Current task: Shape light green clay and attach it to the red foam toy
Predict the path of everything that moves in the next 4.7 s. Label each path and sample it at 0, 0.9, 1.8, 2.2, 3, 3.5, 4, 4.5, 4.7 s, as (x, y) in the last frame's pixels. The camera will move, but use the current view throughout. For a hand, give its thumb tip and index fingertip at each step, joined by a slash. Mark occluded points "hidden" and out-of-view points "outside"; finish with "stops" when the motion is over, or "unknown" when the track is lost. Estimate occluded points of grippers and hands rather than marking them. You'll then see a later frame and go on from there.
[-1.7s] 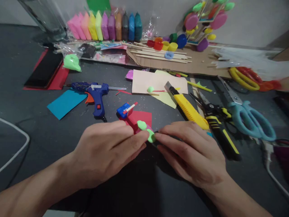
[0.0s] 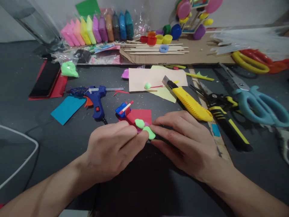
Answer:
red foam toy with blue block and square base: (133, 120) (133, 119) (133, 122) (135, 122) (137, 127) stops
flattened light green clay piece: (149, 133) (150, 133) (149, 132) (154, 126) (158, 127) stops
left hand: (144, 136)/(143, 140) (146, 134)/(142, 140) (107, 109)/(117, 94) (117, 123)/(124, 101) (126, 130)/(130, 114) stops
right hand: (153, 139)/(150, 130) (153, 137)/(148, 130) (142, 145)/(148, 120) (153, 129)/(149, 122) (150, 131)/(149, 123) (151, 130)/(152, 125) (154, 130)/(153, 124) stops

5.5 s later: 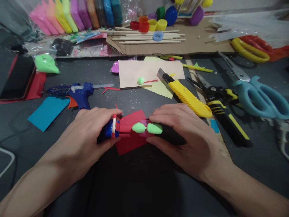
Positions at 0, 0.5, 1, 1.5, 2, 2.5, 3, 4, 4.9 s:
flattened light green clay piece: (154, 129) (154, 129) (154, 130) (154, 129) (154, 128) (156, 130) (154, 131) (153, 138) (155, 147)
right hand: (147, 135)/(148, 125) (147, 134)/(147, 127) (147, 133)/(148, 125) (149, 133)/(148, 127) (163, 117)/(162, 123) (148, 129)/(163, 139) (147, 134)/(161, 139) (155, 132)/(154, 132) (152, 144)/(158, 142)

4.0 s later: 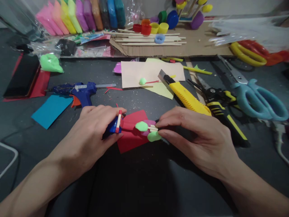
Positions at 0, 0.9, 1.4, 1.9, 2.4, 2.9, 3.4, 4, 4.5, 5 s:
flattened light green clay piece: (154, 136) (155, 145) (157, 146) (166, 147) (159, 131) (155, 128) stops
left hand: (120, 129)/(125, 115) (117, 129)/(123, 113) (115, 137)/(116, 101) (128, 172)/(134, 163) (154, 165)/(158, 141) (151, 158)/(156, 134) (148, 155)/(153, 134) (145, 154)/(155, 132) (148, 155)/(154, 133) (150, 154)/(154, 130)
right hand: (156, 131)/(156, 130) (153, 142)/(159, 141) (159, 145)/(163, 147) (168, 143)/(164, 145) (158, 124)/(156, 128) (154, 122)/(150, 125) (156, 122)/(152, 126) (156, 122)/(153, 126) (153, 123)/(153, 127) (154, 120)/(155, 128)

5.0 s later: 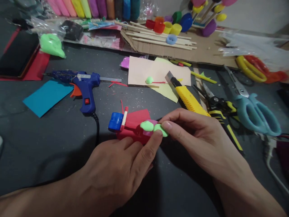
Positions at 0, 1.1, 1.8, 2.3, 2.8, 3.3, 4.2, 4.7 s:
flattened light green clay piece: (160, 130) (160, 130) (160, 131) (157, 133) (161, 135) (162, 134) (159, 133) (154, 136)
left hand: (153, 155)/(159, 132) (153, 156)/(160, 132) (145, 166)/(161, 148) (129, 128)/(126, 105) (125, 127)/(129, 112) (127, 127)/(128, 111) (126, 128)/(128, 112) (122, 112)/(122, 89)
right hand: (160, 122)/(159, 130) (161, 129)/(160, 131) (167, 128)/(168, 135) (163, 131)/(162, 137) (164, 131)/(162, 137) (167, 138)/(166, 128) (158, 140)/(161, 129) (147, 136)/(158, 139)

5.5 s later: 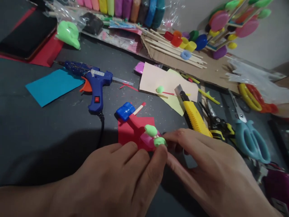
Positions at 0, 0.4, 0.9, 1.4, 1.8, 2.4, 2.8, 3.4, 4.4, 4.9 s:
flattened light green clay piece: (159, 142) (159, 140) (157, 141) (156, 140) (155, 140) (155, 140) (155, 140) (154, 142) (151, 142) (155, 145)
left hand: (152, 168)/(165, 152) (147, 158)/(159, 146) (142, 162)/(155, 148) (146, 159)/(158, 146) (147, 163)/(155, 150) (155, 160)/(151, 148) (154, 155)/(151, 146) (153, 158)/(147, 148) (157, 160)/(148, 157) (151, 155)/(144, 160)
right hand: (165, 146)/(168, 151) (163, 146)/(162, 145) (168, 150)/(156, 139) (154, 157)/(153, 143) (159, 146)/(158, 143) (159, 140)/(158, 142) (158, 142)/(158, 142) (158, 148)/(155, 142) (162, 153)/(149, 141) (167, 148)/(161, 148)

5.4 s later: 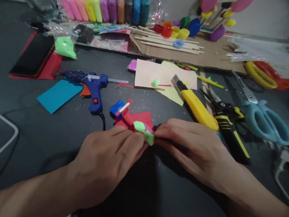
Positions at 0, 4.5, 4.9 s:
red foam toy with blue block and square base: (131, 124) (137, 127) (137, 127)
flattened light green clay piece: (149, 138) (157, 126) (157, 126)
left hand: (145, 142)/(141, 149) (17, 57)/outside (114, 138)/(121, 90)
right hand: (160, 138)/(154, 142) (168, 107)/(160, 110) (148, 144)/(153, 114)

